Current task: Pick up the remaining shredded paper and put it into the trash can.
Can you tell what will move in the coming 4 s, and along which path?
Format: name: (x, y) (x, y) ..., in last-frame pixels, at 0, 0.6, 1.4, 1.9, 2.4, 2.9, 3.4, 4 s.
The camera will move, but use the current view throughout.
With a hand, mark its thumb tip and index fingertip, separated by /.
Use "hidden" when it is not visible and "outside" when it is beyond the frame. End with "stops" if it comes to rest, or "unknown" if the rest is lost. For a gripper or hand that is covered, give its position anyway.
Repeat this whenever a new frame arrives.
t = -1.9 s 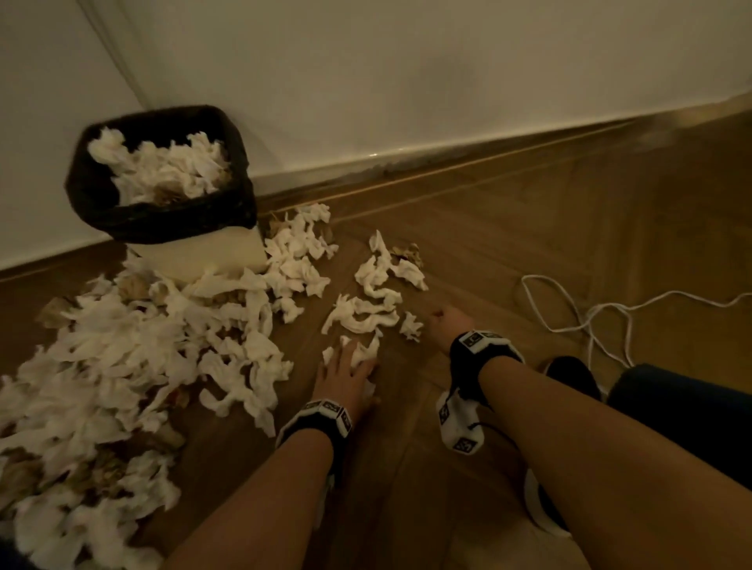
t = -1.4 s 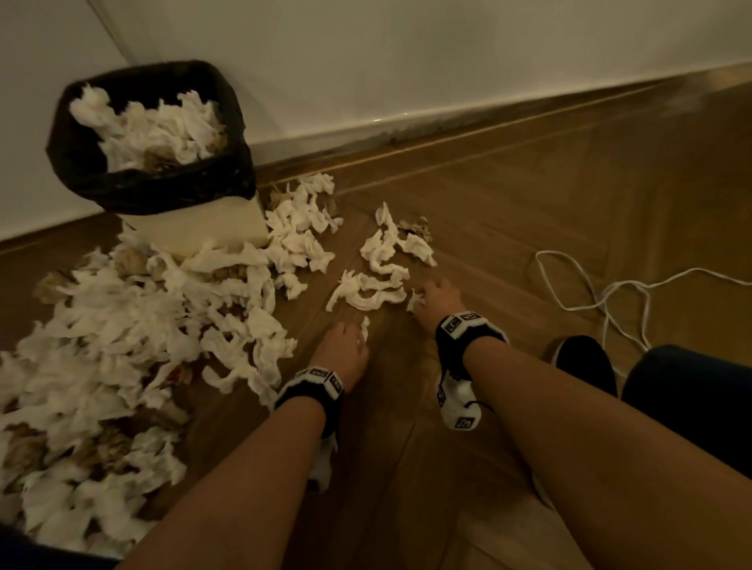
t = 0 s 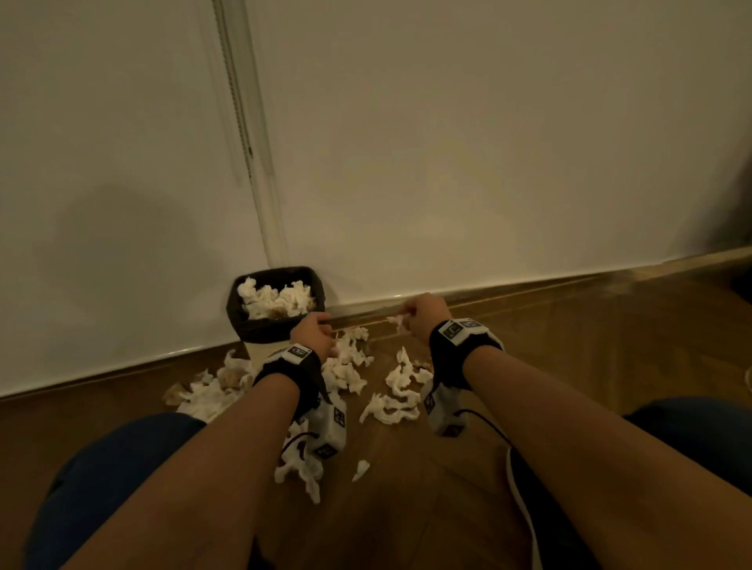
small crumpled white paper wad: (397, 322) (326, 287) hidden hidden hidden hidden hidden hidden
tiny white paper scrap: (361, 470) (361, 470) (361, 470) (361, 470) (362, 471) hidden hidden (366, 447)
left hand: (327, 334)/(329, 319) (237, 257)/(260, 272) (255, 272)/(242, 269) (369, 391)/(373, 393) (362, 477)/(361, 462) (371, 443)/(369, 446) (381, 461)/(377, 459) (362, 448)/(369, 450)
right hand: (408, 316)/(398, 317) (334, 286)/(331, 286) (330, 287)/(316, 286) (407, 367)/(397, 365) (404, 427)/(407, 431) (422, 408)/(424, 418) (413, 399)/(411, 405) (401, 425)/(400, 422)

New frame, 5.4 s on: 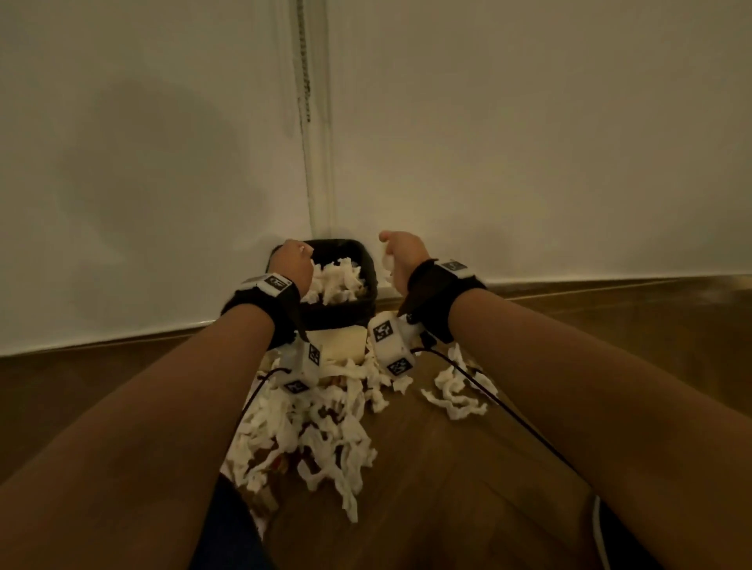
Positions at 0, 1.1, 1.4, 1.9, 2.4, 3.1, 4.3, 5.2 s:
curled white paper shreds: (389, 266) (352, 272) (352, 272) (352, 272) (352, 272) (352, 272) hidden hidden
twisted white paper shreds: (452, 378) (452, 378) (452, 378) (456, 372) (449, 392) (427, 390) hidden hidden
left hand: (296, 249)/(298, 249) (308, 230)/(303, 243) (437, 293)/(433, 295) (449, 413)/(462, 391) (443, 415)/(447, 402) (427, 408)/(433, 383) (430, 382)/(446, 349) (363, 212)/(360, 267)
right hand: (385, 248)/(374, 242) (430, 266)/(427, 266) (496, 318)/(495, 319) (500, 386)/(497, 371) (498, 372)/(497, 365) (464, 387)/(471, 357) (493, 370)/(503, 383) (473, 208)/(501, 247)

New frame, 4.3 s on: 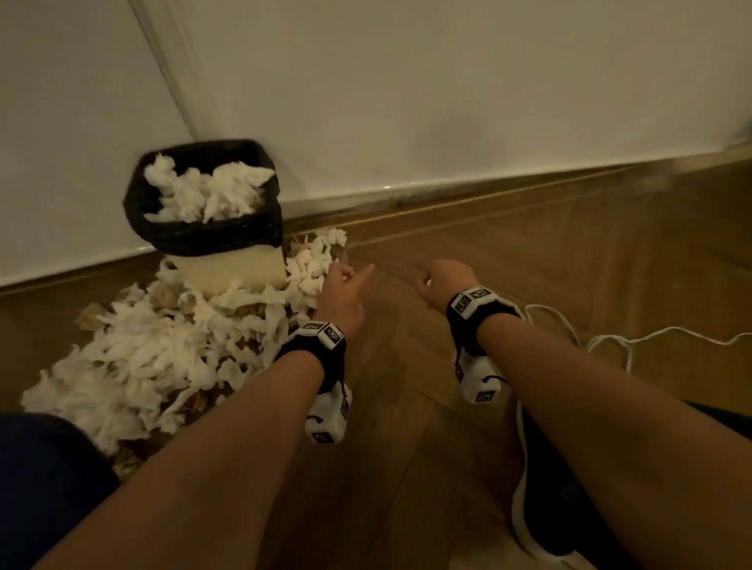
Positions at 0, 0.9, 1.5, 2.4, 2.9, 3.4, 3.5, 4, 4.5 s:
left hand: (350, 297)/(368, 260) (174, 59)/(186, 150) (144, 150)/(128, 128) (195, 196)/(198, 198) (208, 216)/(209, 221) (190, 185)/(204, 177) (194, 196)/(212, 184) (280, 387)/(258, 357) (250, 416)/(251, 388)
right hand: (419, 278)/(430, 290) (343, 46)/(381, 103) (271, 123)/(276, 128) (234, 194)/(233, 189) (211, 223)/(217, 219) (240, 190)/(232, 180) (255, 193)/(248, 189) (321, 295)/(312, 288) (287, 346)/(289, 334)

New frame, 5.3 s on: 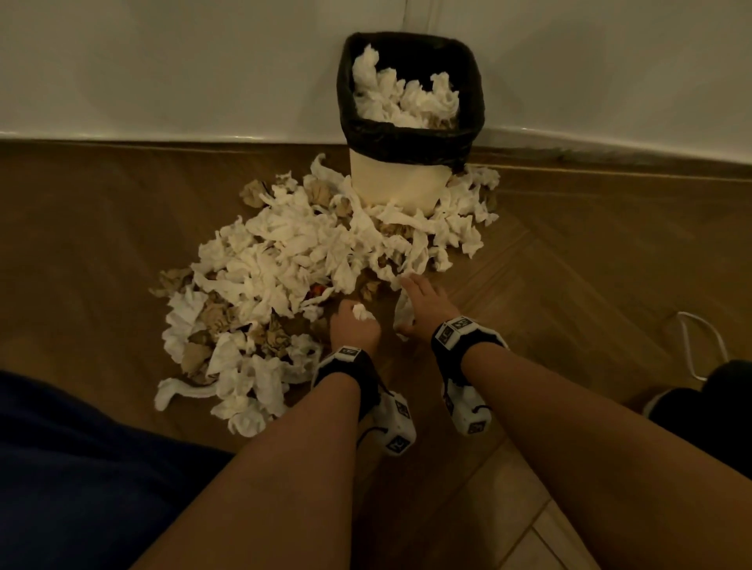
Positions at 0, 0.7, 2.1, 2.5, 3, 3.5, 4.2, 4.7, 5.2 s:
handful of white paper shreds: (361, 313) (353, 315) hidden (412, 113) (382, 49) (386, 67) hidden hidden hidden
handful of white paper shreds: (404, 310) (412, 314) hidden (551, 88) (490, 65) (452, 92) (447, 100) stops
left hand: (368, 315)/(360, 307) (351, 319)/(364, 307) (431, 215)/(393, 195) (416, 89)/(420, 78) (385, 55)/(383, 61) (405, 60)/(387, 57) (440, 110)/(453, 124) (471, 334)/(461, 276) (423, 355)/(423, 332)
right hand: (398, 326)/(401, 279) (416, 313)/(411, 310) (541, 200)/(524, 216) (555, 107)/(541, 77) (489, 61)/(483, 58) (467, 82)/(462, 72) (547, 127)/(538, 111) (523, 216)/(508, 203) (476, 255)/(465, 244)

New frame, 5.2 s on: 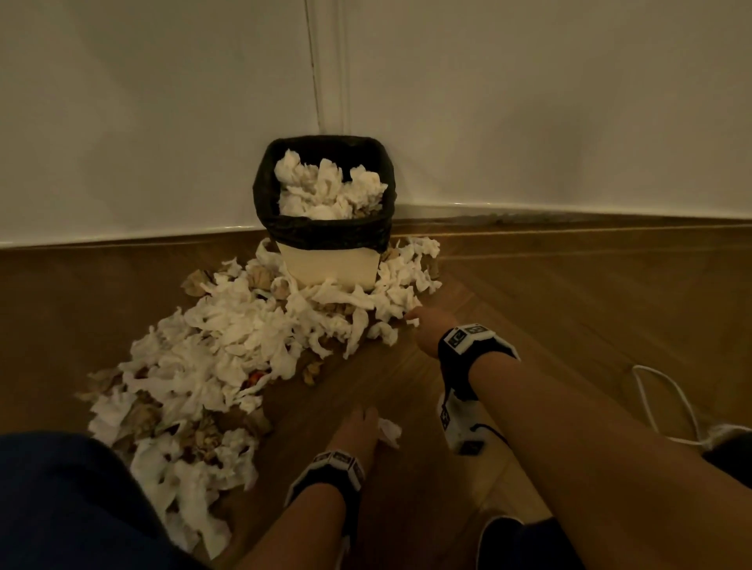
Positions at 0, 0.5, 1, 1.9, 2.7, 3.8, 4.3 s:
long white paper strip: (387, 431) (355, 417) (323, 401) (323, 190) (299, 176) hidden hidden
small crumpled white paper wad: (383, 333) (384, 343) (385, 354) (426, 194) (364, 188) hidden hidden
left hand: (369, 439)/(372, 412) (344, 391)/(341, 433) (310, 383)/(324, 388) (324, 207)/(324, 206) (291, 183)/(305, 178) (343, 186)/(351, 167) (331, 337)/(338, 337)
right hand: (414, 327)/(406, 316) (378, 351)/(368, 335) (387, 354)/(387, 350) (428, 216)/(429, 203) (375, 191)/(369, 188) (436, 218)/(420, 206) (438, 291)/(437, 281)

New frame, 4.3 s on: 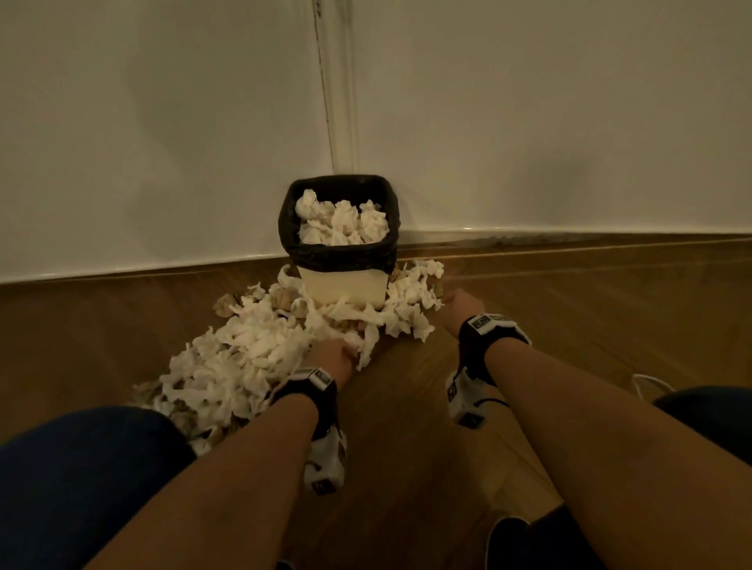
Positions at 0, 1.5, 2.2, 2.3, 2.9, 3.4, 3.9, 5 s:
short twisted white paper strip: (368, 344) (350, 369) (347, 259) (346, 237) (313, 207) (318, 223) hidden hidden
crumpled white paper piece: (422, 329) (388, 347) (390, 267) (395, 242) (382, 205) (369, 215) (367, 221) hidden
left hand: (346, 350)/(353, 351) (335, 384)/(342, 359) (338, 270)/(335, 243) (337, 236)/(340, 222) (325, 199)/(320, 198) (327, 223)/(317, 219) (318, 214)/(326, 195) (353, 379)/(363, 373)
right hand: (441, 306)/(440, 298) (385, 350)/(389, 347) (389, 280)/(386, 265) (389, 259)/(391, 246) (387, 200)/(387, 201) (373, 218)/(372, 208) (384, 231)/(373, 216) (418, 366)/(411, 369)

